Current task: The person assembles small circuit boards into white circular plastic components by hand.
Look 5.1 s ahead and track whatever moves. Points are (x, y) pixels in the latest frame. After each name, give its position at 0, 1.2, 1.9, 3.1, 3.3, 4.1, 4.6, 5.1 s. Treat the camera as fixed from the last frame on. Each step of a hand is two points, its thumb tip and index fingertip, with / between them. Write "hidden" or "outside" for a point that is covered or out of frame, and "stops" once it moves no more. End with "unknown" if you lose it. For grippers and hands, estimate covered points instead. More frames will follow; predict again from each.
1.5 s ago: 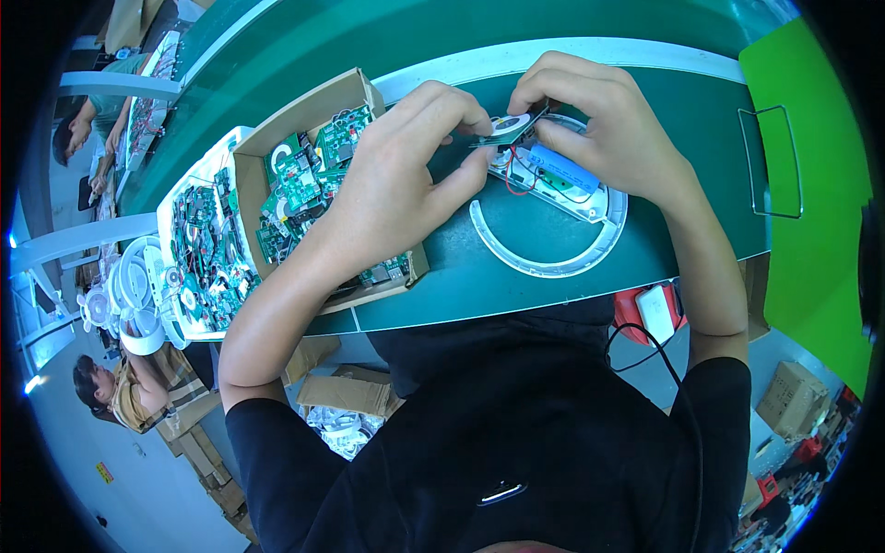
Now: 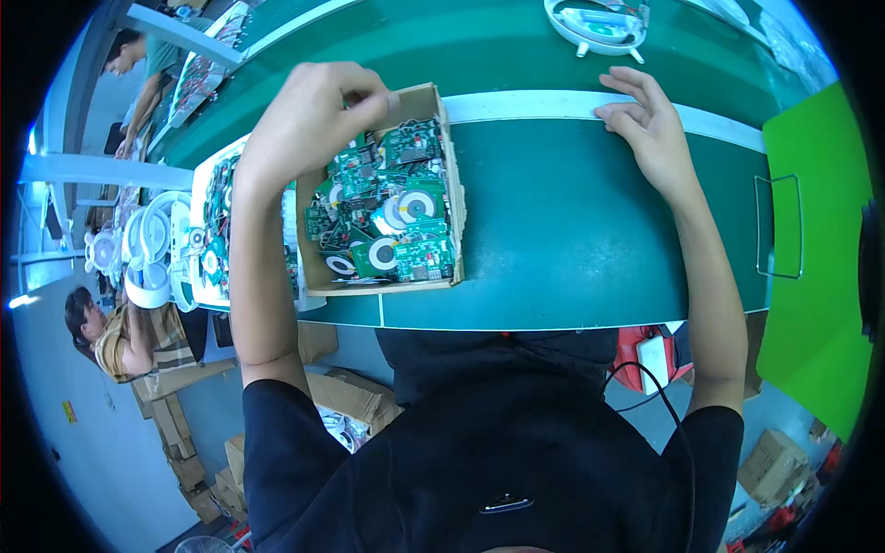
left hand: (393, 104)/(381, 93) (442, 141)/(414, 148) (434, 140)/(415, 143) (400, 84)/(408, 61) (395, 87)/(405, 58) (401, 87)/(408, 59) (402, 89)/(405, 60) (405, 99)/(414, 64)
right hand: (606, 110)/(610, 74) (588, 140)/(580, 134) (594, 129)/(588, 115) (598, 128)/(592, 126) (600, 124)/(593, 125) (601, 119)/(597, 123) (602, 119)/(596, 123) (592, 128)/(586, 132)

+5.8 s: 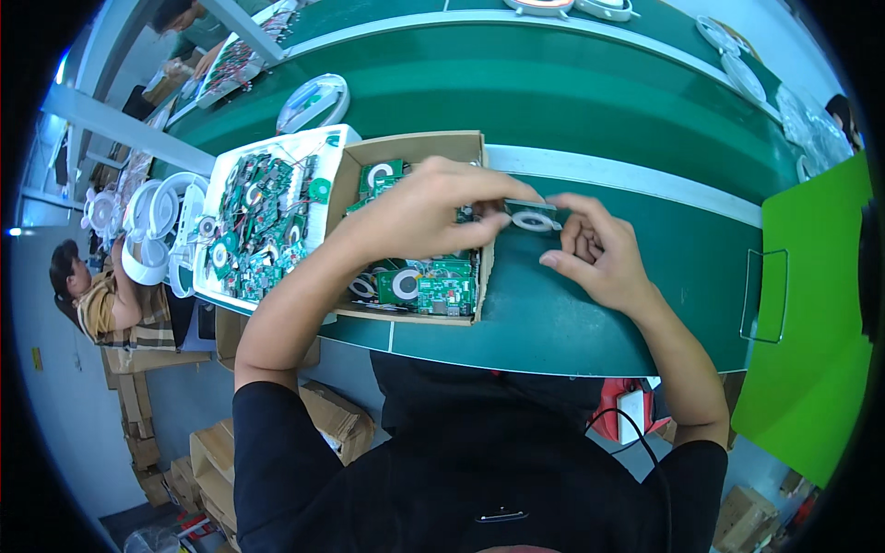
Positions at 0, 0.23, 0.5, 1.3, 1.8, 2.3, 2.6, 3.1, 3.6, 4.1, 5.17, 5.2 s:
small green circuit board with white coil: (532, 217) (534, 234) (567, 184) (676, 144) (594, 191) (537, 184) (531, 179) (532, 203) (548, 204) (553, 197) (564, 199) (564, 200)
white circular plastic housing with blue battery: (314, 106) (314, 106) (314, 106) (563, 131) (628, 271) stops
left hand: (495, 221)/(529, 204) (499, 232)/(532, 216) (419, 93)/(427, 78) (544, 159)/(557, 147) (593, 184)/(597, 121) (535, 192)/(527, 172) (520, 195)/(524, 173) (504, 198)/(531, 194) (532, 223)/(560, 165) (537, 214)/(551, 189) (539, 223)/(556, 204) (540, 223)/(558, 206)
right hand: (543, 259)/(549, 213) (536, 255)/(542, 243) (567, 214)/(580, 226) (693, 158)/(678, 190) (624, 199)/(621, 221) (541, 264)/(542, 255) (548, 258)/(544, 249) (565, 223)/(565, 219) (561, 215)/(566, 211) (563, 212)/(569, 208) (562, 217)/(573, 215) (561, 217)/(573, 215)

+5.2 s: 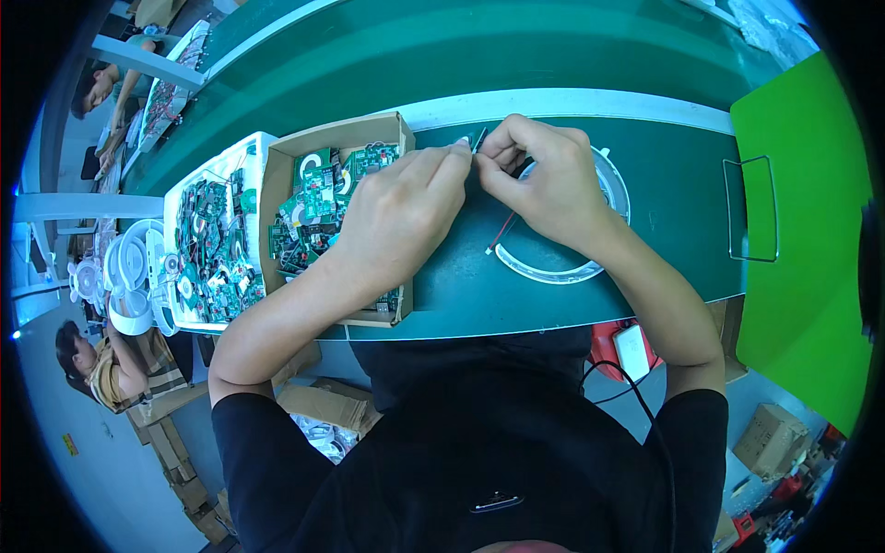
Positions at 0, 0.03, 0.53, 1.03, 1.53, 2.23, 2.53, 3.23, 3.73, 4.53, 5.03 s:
small green circuit board with white coil: (477, 144) (478, 144) (458, 151) (460, 159) (463, 162) (463, 156) (463, 139) (471, 153) (474, 163) (472, 164) (459, 163)
left hand: (456, 176)/(466, 152) (457, 176)/(469, 153) (460, 162)/(455, 137) (464, 170)/(456, 145) (465, 175)/(460, 154) (470, 169)/(462, 145) (466, 150)/(458, 125) (459, 178)/(466, 133) (466, 189)/(480, 146) (464, 188)/(477, 148) (460, 172)/(469, 135)
right hand: (480, 163)/(493, 158) (480, 163)/(493, 158) (488, 159)/(486, 149) (487, 156)/(486, 137) (485, 171)/(490, 151) (508, 170)/(514, 154) (526, 240)/(517, 235) (498, 175)/(505, 163) (502, 182)/(506, 170) (502, 181)/(502, 169) (505, 174)/(506, 167)

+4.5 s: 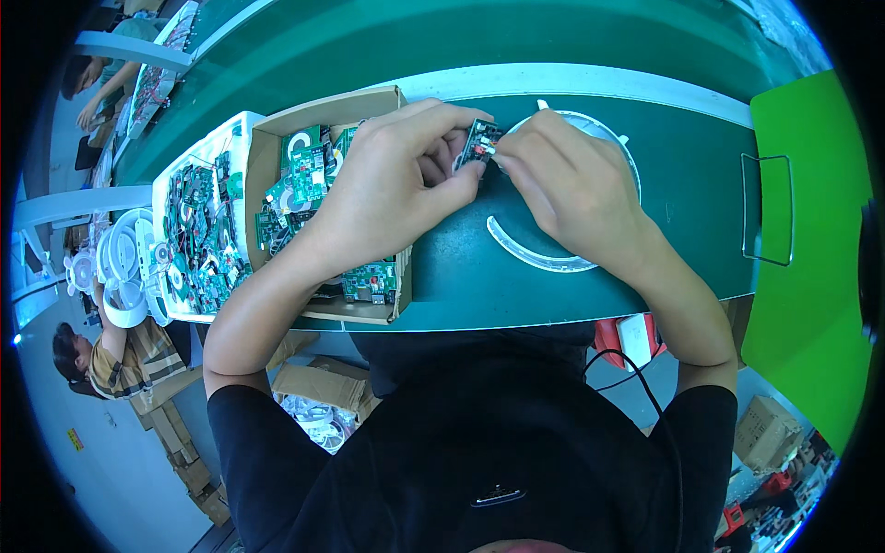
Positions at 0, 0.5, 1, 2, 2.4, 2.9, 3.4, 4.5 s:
small green circuit board with white coil: (478, 145) (465, 143) (488, 145) (504, 147) (507, 151) (488, 138) (477, 129) (461, 159)
left hand: (469, 171)/(485, 126) (465, 154)/(476, 112) (472, 166)/(469, 115) (483, 183)/(488, 124) (488, 183)/(488, 127) (483, 154)/(485, 102) (468, 143)/(476, 114) (468, 166)/(495, 116)
right hand: (513, 164)/(513, 152) (516, 158)/(517, 150) (513, 155)/(514, 155) (515, 152)/(522, 159) (510, 151)/(512, 157) (522, 239)/(512, 219) (527, 203)/(516, 186) (510, 169)/(518, 158)

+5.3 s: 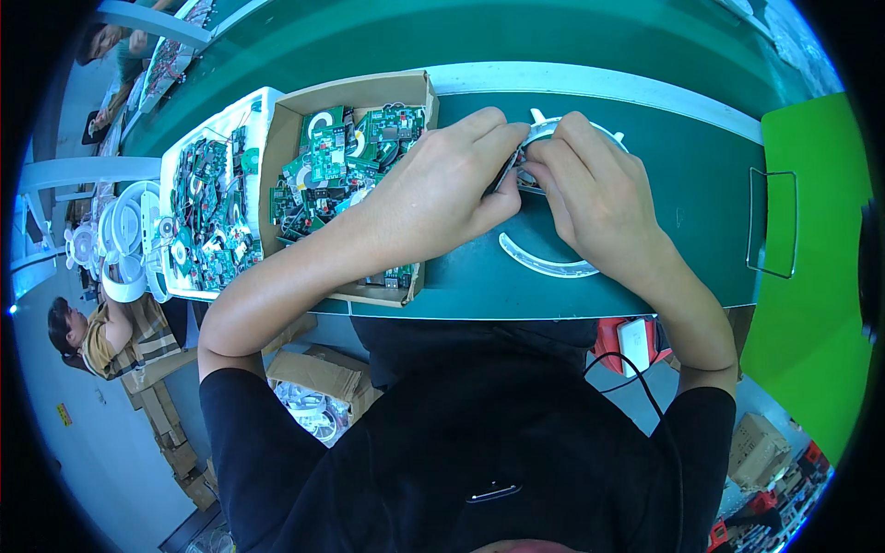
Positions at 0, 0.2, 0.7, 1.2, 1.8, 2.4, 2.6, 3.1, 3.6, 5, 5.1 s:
small green circuit board with white coil: (506, 167) (508, 164) (470, 170) outside hidden hidden hidden hidden hidden hidden hidden
white circular plastic housing with blue battery: (564, 196) (564, 196) (563, 196) (569, 34) outside stops
small green circuit board with white coil: hidden hidden hidden hidden (338, 123) (525, 140) (551, 115) stops
left hand: (504, 179)/(530, 131) (506, 182)/(530, 131) (477, 109)/(477, 66) (333, 133)/(345, 103) (339, 143)/(348, 112) (470, 152)/(466, 78) (423, 74)/(394, 27) (418, 116)/(406, 79) (415, 114)/(405, 80) (375, 85)/(362, 85) (375, 87)/(362, 85)
right hand: (533, 170)/(546, 161) (532, 167)/(545, 160) (564, 203)/(548, 109) (596, 81)/(610, 90) (587, 105)/(588, 79) (544, 158)/(548, 134) (586, 114)/(591, 106) (572, 112)/(577, 115) (574, 110)/(578, 109) (562, 117)/(569, 107) (563, 115)/(569, 105)

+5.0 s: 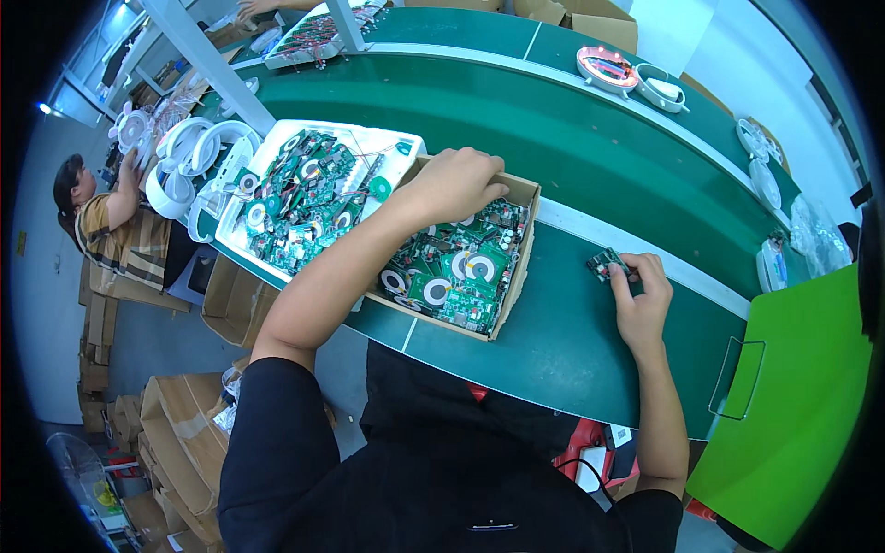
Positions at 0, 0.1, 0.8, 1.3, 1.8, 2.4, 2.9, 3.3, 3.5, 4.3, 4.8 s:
small green circuit board with white coil: (606, 264) (609, 264) (600, 269) (601, 268) (598, 268) (616, 260) (699, 253) (605, 226) (551, 182) (564, 255) (575, 254)
white circular plastic housing with blue battery: hidden hidden (263, 86) (263, 86) (262, 88) (386, 58) (618, 327) stops
left hand: (503, 189)/(490, 181) (502, 190)/(490, 182) (507, 196)/(492, 181) (469, 150)/(458, 120) (245, 95)/(255, 67) (377, 73)/(380, 64) (587, 376)/(598, 368) (602, 257)/(608, 197) (556, 208)/(556, 167) (557, 274)/(591, 234) (560, 277)/(596, 234)
right hand: (614, 269)/(621, 263) (615, 268)/(623, 262) (604, 275)/(609, 257) (605, 273)/(610, 257) (603, 272)/(612, 241) (620, 263)/(632, 239) (710, 260)/(737, 242) (621, 236)/(632, 210) (564, 265)/(572, 242) (578, 280)/(582, 274) (582, 276)/(589, 271)

